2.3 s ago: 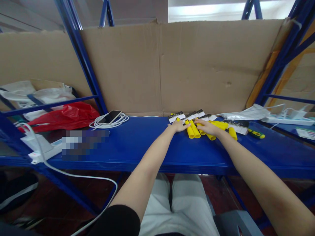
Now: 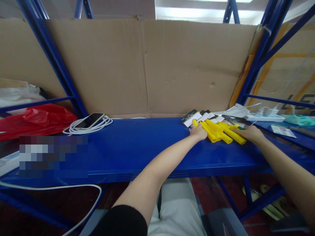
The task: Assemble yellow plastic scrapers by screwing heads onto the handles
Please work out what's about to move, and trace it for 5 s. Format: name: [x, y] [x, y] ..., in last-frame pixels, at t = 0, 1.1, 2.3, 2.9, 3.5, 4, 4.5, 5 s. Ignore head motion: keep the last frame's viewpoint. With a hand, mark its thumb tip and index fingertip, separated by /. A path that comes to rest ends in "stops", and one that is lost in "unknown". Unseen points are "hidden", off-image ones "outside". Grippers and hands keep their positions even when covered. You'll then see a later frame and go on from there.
yellow plastic scraper: [196, 126] [175, 124] [169, 122] [167, 131] [156, 125] [152, 129] [153, 132] [158, 134]
bunch of yellow scrapers with card sleeves: [217, 129] [236, 128] stops
green and yellow screwdriver: hidden [215, 136] [197, 137] stops
black and white card sleeve: [191, 118] [177, 119] [170, 113] [163, 120] [158, 128] [173, 113] [185, 112] [188, 115]
left hand: [205, 129]/[201, 123] [177, 130]/[179, 125] [170, 126]/[169, 115] [159, 120]/[163, 120] [154, 116]/[158, 118] [151, 119]/[154, 119] [155, 121]/[158, 123] [162, 122]/[165, 124]

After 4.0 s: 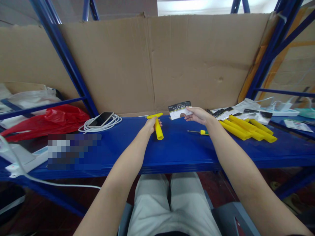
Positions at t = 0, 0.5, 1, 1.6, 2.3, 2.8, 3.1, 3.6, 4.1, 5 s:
yellow plastic scraper: [158, 127] [159, 129] [165, 131] [169, 130] [167, 132] [166, 132] [167, 133] [166, 133] [163, 132] [161, 130]
green and yellow screwdriver: [203, 132] [203, 132] [203, 132] [203, 132] [203, 132] [203, 132] [203, 132] [203, 132] [205, 134] [190, 121]
black and white card sleeve: [180, 110] [191, 109] [194, 112] [193, 115] [196, 112] stops
left hand: [157, 116]/[160, 117] [161, 119]/[164, 121] [168, 119]/[171, 121] [172, 119]/[175, 121] [172, 121]/[174, 124] [171, 121]/[174, 124] [171, 122]/[174, 124] [170, 123]/[171, 122] [169, 122]/[169, 121] [169, 124]/[168, 121]
right hand: [185, 108]/[182, 111] [194, 110]/[193, 109] [197, 116]/[197, 112] [197, 116]/[197, 117] [205, 122]/[207, 119] [211, 121]/[212, 119] [212, 114]/[210, 113] [197, 122]/[199, 126] [207, 138]/[208, 135] [192, 125]/[194, 121]

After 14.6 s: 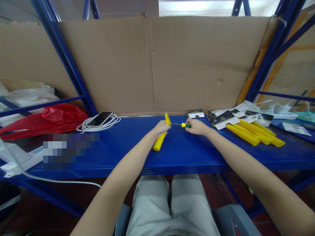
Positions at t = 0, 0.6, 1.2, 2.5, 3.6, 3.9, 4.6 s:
yellow plastic scraper: [162, 133] [162, 133] [162, 133] [161, 133] [159, 132] [160, 133] [156, 129]
left hand: [170, 128]/[172, 126] [169, 128]/[171, 126] [169, 127]/[170, 126] [168, 127]/[170, 126] [167, 127]/[168, 125] [166, 127]/[168, 125] [161, 121]/[161, 120]
right hand: [186, 128]/[187, 125] [187, 128]/[187, 125] [189, 127]/[188, 123] [188, 128]/[187, 122] [188, 131]/[184, 129] [171, 133]/[173, 131] [189, 118]/[190, 117]

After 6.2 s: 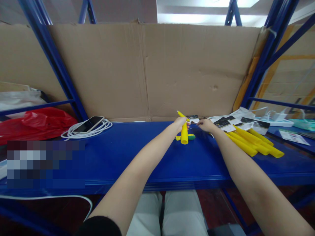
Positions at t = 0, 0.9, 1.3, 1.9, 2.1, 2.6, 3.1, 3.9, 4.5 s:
right hand: [200, 125]/[196, 125] [195, 127]/[191, 125] [189, 124]/[186, 125] [202, 123]/[197, 122] [204, 126]/[199, 124] [198, 128]/[189, 127] [204, 127]/[197, 125] [207, 124]/[203, 124] [209, 128]/[204, 128]

